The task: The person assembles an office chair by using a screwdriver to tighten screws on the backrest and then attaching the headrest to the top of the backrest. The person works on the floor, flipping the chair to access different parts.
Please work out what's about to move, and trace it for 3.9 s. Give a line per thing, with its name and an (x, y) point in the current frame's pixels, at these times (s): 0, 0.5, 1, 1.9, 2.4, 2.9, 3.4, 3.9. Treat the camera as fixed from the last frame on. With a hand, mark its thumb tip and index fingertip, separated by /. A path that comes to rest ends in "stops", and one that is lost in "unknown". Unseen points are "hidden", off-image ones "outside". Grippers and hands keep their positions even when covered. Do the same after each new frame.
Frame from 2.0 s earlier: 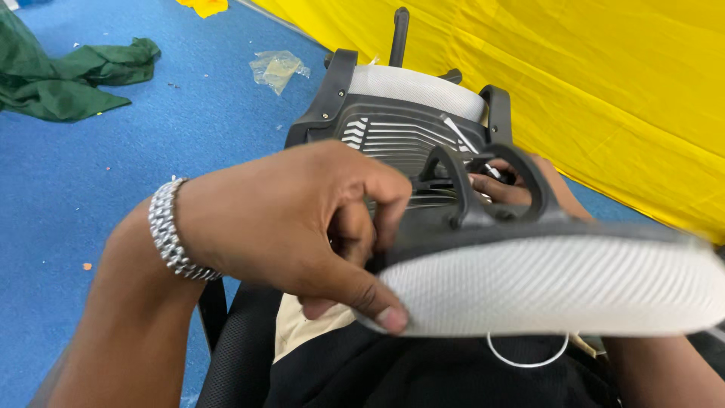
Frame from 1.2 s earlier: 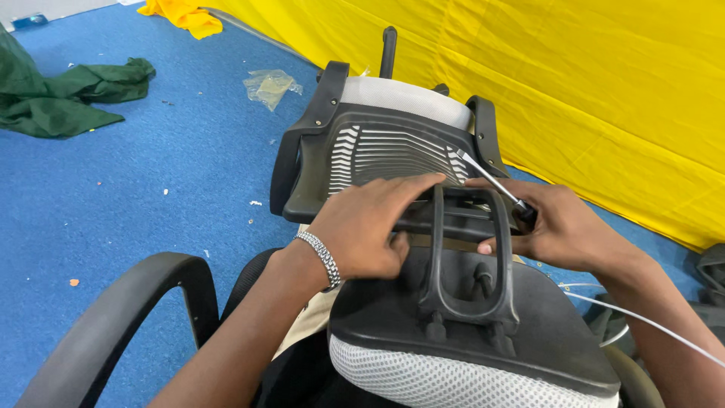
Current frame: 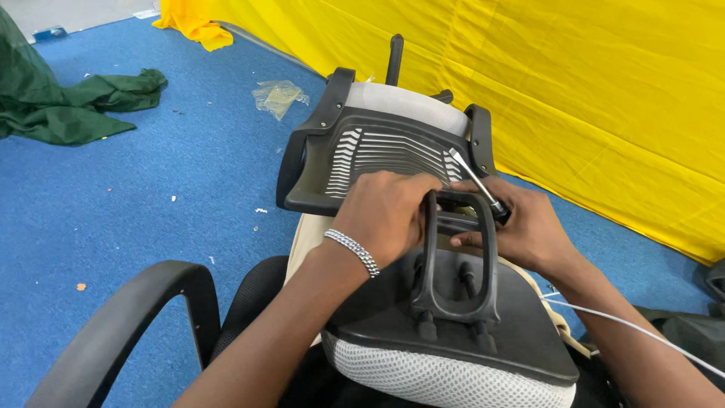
grey mesh headrest with black bracket: (453, 320) (456, 308) (602, 107) hidden hidden hidden hidden hidden
grey and black mesh office chair: (394, 134) (401, 139) (395, 137) (401, 146) (399, 147) (398, 149) (405, 144) (415, 89)
black-handled screwdriver: (487, 195) (475, 188) hidden hidden (552, 297) (540, 245) (552, 239) (591, 129)
left hand: (427, 205)/(437, 187) (418, 239)/(430, 181) (393, 238)/(398, 203) (328, 216)/(325, 188) (330, 210)/(324, 183) (304, 181)/(318, 183) (309, 158)/(316, 164) (272, 4)/(300, 51)
right hand: (453, 246)/(456, 187) (463, 213)/(462, 193) (573, 172)/(585, 191) (575, 285)/(564, 297) (550, 264)/(538, 273) (521, 230)/(523, 247) (541, 206)/(539, 218) (605, 59)/(575, 84)

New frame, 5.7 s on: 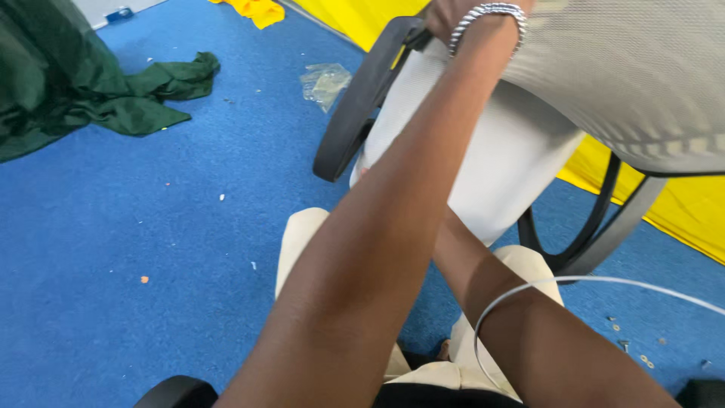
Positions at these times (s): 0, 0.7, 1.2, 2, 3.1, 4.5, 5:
grey and black mesh office chair: (527, 108) (536, 108) (539, 84) (435, 111) (429, 83) (427, 119) (427, 119)
black-handled screwdriver: hidden (375, 167) (391, 183) (422, 215) (470, 254) (504, 287) (512, 290)
left hand: outside outside outside (356, 127)/(332, 135) (359, 226)/(330, 221) (463, 257)/(462, 260) (475, 259)/(475, 261)
right hand: (392, 175)/(370, 170) (346, 151)/(362, 154) (380, 189)/(387, 184) (382, 185)/(385, 192) (449, 231)/(435, 226) (482, 261)/(470, 255) (490, 260)/(479, 259)

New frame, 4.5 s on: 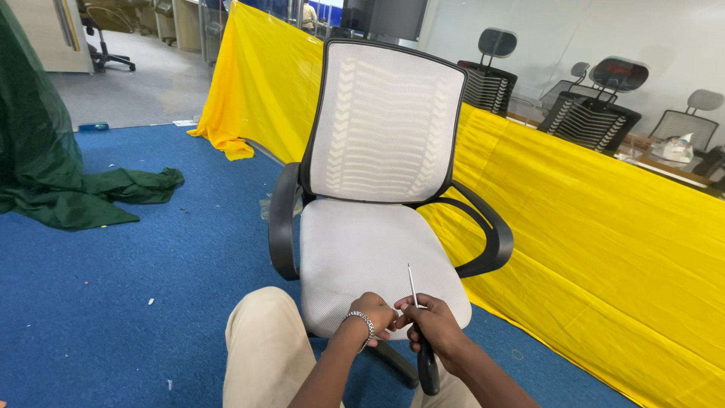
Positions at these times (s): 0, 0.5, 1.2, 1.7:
black-handled screwdriver: (421, 334) (427, 337) (400, 336) (311, 301)
left hand: (394, 316)/(394, 320) (402, 316)/(403, 321) (405, 310)/(410, 327) (323, 282)/(325, 283)
right hand: (406, 312)/(397, 309) (411, 312)/(404, 314) (408, 316)/(398, 309) (475, 296)/(460, 293)

